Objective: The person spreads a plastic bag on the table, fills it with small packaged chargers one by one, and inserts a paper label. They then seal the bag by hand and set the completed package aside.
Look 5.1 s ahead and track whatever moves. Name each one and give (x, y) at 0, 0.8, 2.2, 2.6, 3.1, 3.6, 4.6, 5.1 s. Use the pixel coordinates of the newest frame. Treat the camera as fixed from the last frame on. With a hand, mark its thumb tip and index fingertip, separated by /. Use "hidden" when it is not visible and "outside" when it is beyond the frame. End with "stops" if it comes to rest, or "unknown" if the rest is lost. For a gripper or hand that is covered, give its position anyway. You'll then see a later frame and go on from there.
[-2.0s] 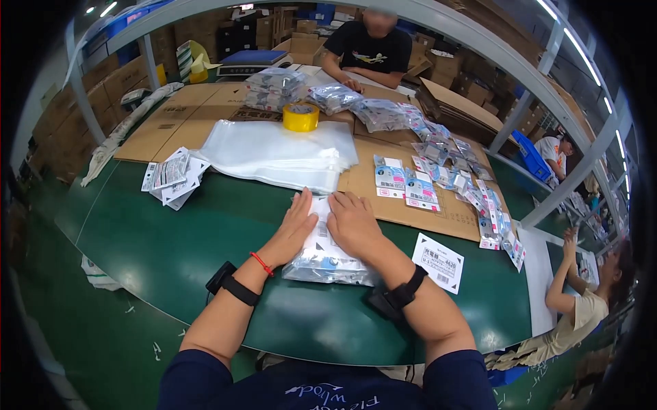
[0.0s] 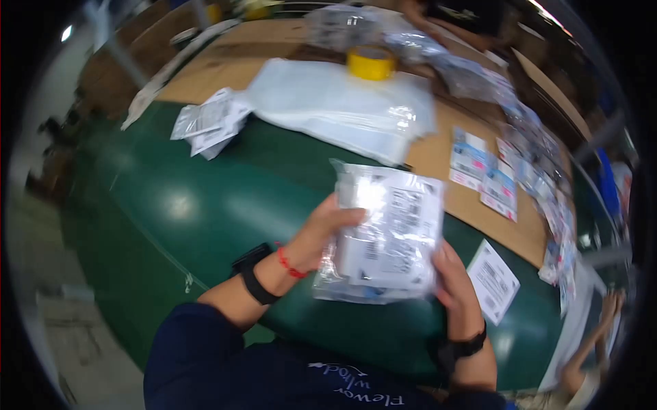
filled clear bag of chargers with white label: (383, 234) (448, 188) (483, 78) (476, 77) stops
clear plastic zip bag: hidden hidden hidden hidden hidden (353, 115) (368, 234) (372, 251)
left hand: (362, 213)/(373, 193) (360, 190)/(368, 182) (394, 278)/(408, 254) (394, 274)/(408, 250) (392, 271)/(405, 248) (397, 272)/(411, 250) (391, 279)/(412, 245) (370, 254)/(380, 213)
right hand: (437, 246)/(418, 225) (485, 228)/(472, 201) (494, 77)/(491, 78) (448, 98)/(453, 88) (453, 152)/(451, 136) (391, 109)/(396, 99) (409, 285)/(418, 263) (413, 327)/(428, 294)

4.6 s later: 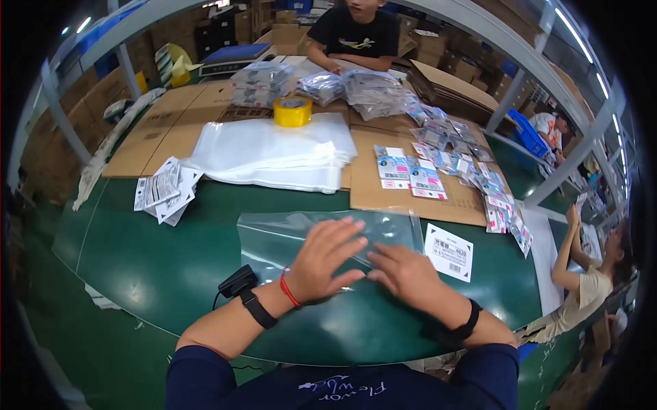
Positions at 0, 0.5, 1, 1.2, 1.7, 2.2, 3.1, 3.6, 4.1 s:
clear plastic zip bag: (328, 246) (327, 257) (316, 250) (311, 247) (300, 241) (282, 244) (311, 257) (316, 246) (317, 243)
left hand: (361, 275)/(366, 240) (334, 268)/(329, 231) (283, 252)/(271, 221) unknown
right hand: (377, 277)/(376, 257) (398, 311)/(396, 279) unknown

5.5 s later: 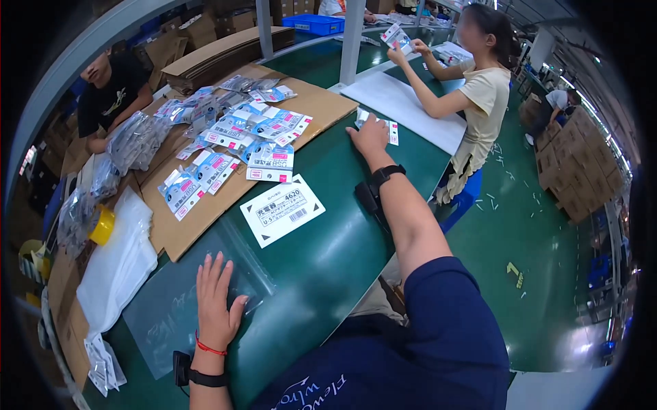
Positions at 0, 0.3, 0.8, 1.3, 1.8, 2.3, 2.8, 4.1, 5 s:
packaged USB charger: (378, 127) (369, 103) (201, 272) (203, 277) (202, 271) (199, 278) (224, 302) (209, 289) (190, 298)
packaged USB charger: (181, 192) (181, 192) (181, 192) (181, 192) (182, 212) (173, 203) (215, 251) (235, 281) (215, 284)
packaged USB charger: (212, 170) (212, 170) (212, 170) (212, 170) (212, 170) (212, 170) (212, 170) (199, 193) (218, 286)
left hand: (245, 294)/(230, 263) (245, 294)/(227, 262) (202, 273)/(215, 260) (207, 270)/(219, 260) (208, 267)/(223, 258) (194, 272)/(211, 259) (218, 277)/(221, 258) (209, 275)/(201, 255) (183, 273)/(185, 251)
right hand: (350, 127)/(373, 113) (364, 107)/(373, 99) (253, 261)/(212, 270) (189, 201)/(180, 185) (186, 203)/(184, 191) (182, 219)/(164, 198) (232, 276)/(205, 237) (214, 189)/(207, 178) (249, 305)/(214, 310)

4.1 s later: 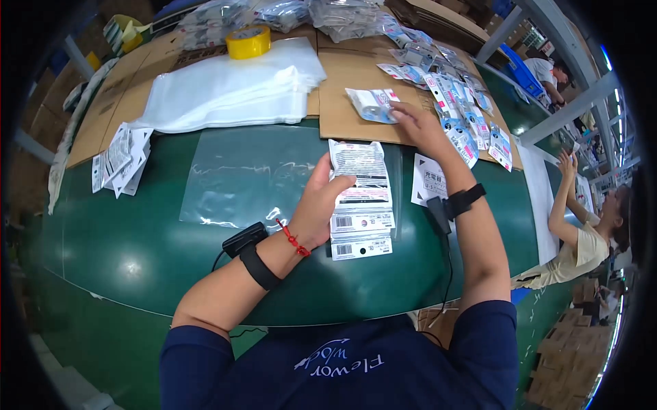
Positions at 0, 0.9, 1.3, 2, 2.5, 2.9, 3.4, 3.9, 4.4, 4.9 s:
clear plastic zip bag: (291, 179) (291, 179) (291, 179) (286, 187) (306, 205) (312, 215) (299, 204) (296, 221) (300, 220) (310, 223)
packaged USB charger: (360, 195) (359, 191) (406, 203) (433, 211) (410, 248) (377, 252) (365, 229) (304, 232) (282, 215) (250, 204)
packaged USB charger: (361, 203) (353, 192) (389, 197) (428, 210) (407, 248) (376, 253) (367, 229) (307, 232) (285, 214) (252, 204)
packaged USB charger: (375, 105) (358, 197) (389, 214) (429, 212) (407, 244) (384, 246) (369, 227) (303, 228) (277, 207) (245, 196)
left hand: (351, 178)/(351, 154) (344, 157)/(352, 140) (390, 174)/(380, 135) (357, 198)/(350, 195) (375, 231)/(378, 226) (397, 265)/(399, 256) (395, 300)/(397, 291) (401, 312)/(412, 299) (414, 300)/(432, 267) (424, 302)/(439, 265)
right hand: (397, 116)/(393, 101) (364, 235)/(341, 215) (412, 202)/(403, 166) (435, 192)/(428, 179) (398, 237)/(385, 224) (381, 244)/(366, 218) (369, 210)/(358, 205) (337, 231)/(333, 214) (313, 209)/(325, 180) (281, 190)/(285, 164)

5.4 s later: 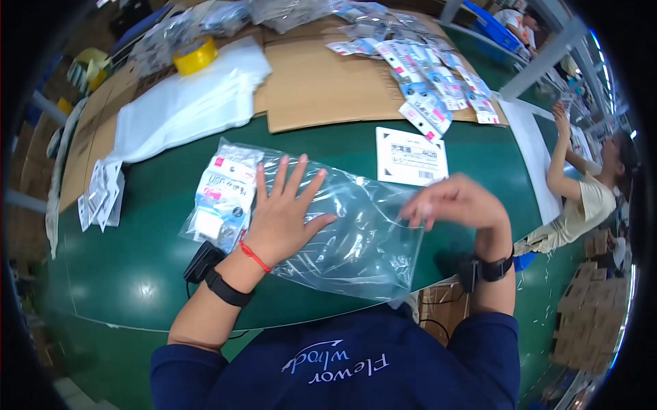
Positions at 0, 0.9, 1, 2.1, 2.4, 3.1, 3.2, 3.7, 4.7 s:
packaged USB charger: (425, 114) (383, 116) (359, 125) (321, 169) (345, 169) (305, 174) (316, 181) (360, 219) (397, 224)
packaged USB charger: hidden hidden hidden (410, 86) (433, 78) (375, 135) (365, 157) (356, 201) (399, 204)
left hand: (331, 219)/(323, 175) (353, 210)/(345, 154) (352, 208)/(339, 150) (312, 171)/(316, 160) (321, 172)/(326, 162) (284, 175)/(287, 158) (297, 182)/(298, 163) (336, 216)/(336, 191) (386, 211)/(379, 196)
right hand: (421, 224)/(406, 225) (398, 112)/(395, 100) (378, 123)/(372, 111) (443, 94)/(445, 83) (404, 86)/(422, 86) (385, 148)/(380, 112) (383, 176)/(369, 134) (384, 239)/(394, 164) (418, 205)/(414, 169)

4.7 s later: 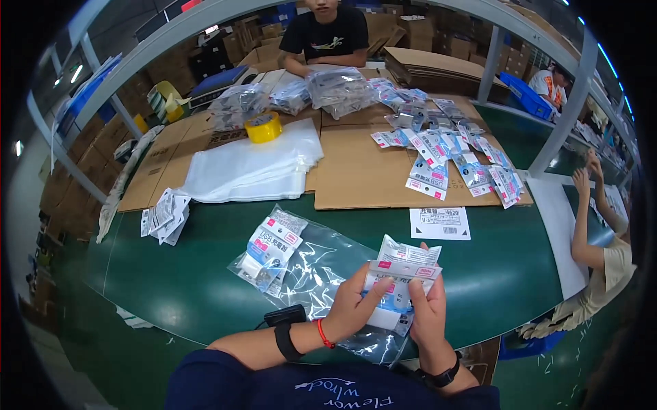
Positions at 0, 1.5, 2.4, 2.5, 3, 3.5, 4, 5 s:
clear plastic zip bag: (318, 277) (326, 288) (337, 282) (337, 283) (326, 280) (342, 283) (350, 282) (351, 280)
packaged USB charger: (270, 251) (270, 251) (270, 251) (270, 251) (276, 264) (276, 262) (278, 255) (284, 235)
packaged USB charger: (270, 251) (270, 251) (270, 251) (270, 251) (276, 264) (276, 262) (278, 255) (284, 235)
packaged USB charger: (267, 250) (267, 250) (267, 250) (267, 250) (273, 260) (273, 258) (275, 253) (281, 234)
packaged USB charger: (398, 294) (425, 328) (426, 331) (419, 336) (372, 297) (324, 269) (338, 256) (298, 232)
packaged USB charger: (404, 279) (429, 326) (429, 329) (421, 335) (372, 289) (327, 273) (339, 261) (297, 235)
left hand: (390, 282)/(388, 270) (394, 310)/(390, 302) (387, 310)/(384, 307) (393, 316)/(390, 313) (406, 340)/(405, 335) (420, 373)/(422, 365) (414, 379)/(416, 371) (328, 266)/(326, 226)
right hand: (417, 279)/(421, 250) (423, 312)/(419, 293) (423, 315)/(417, 297) (413, 317)/(407, 298) (375, 288)/(367, 275) (338, 258)/(339, 245) (357, 259)/(351, 264) (459, 251)/(452, 242)

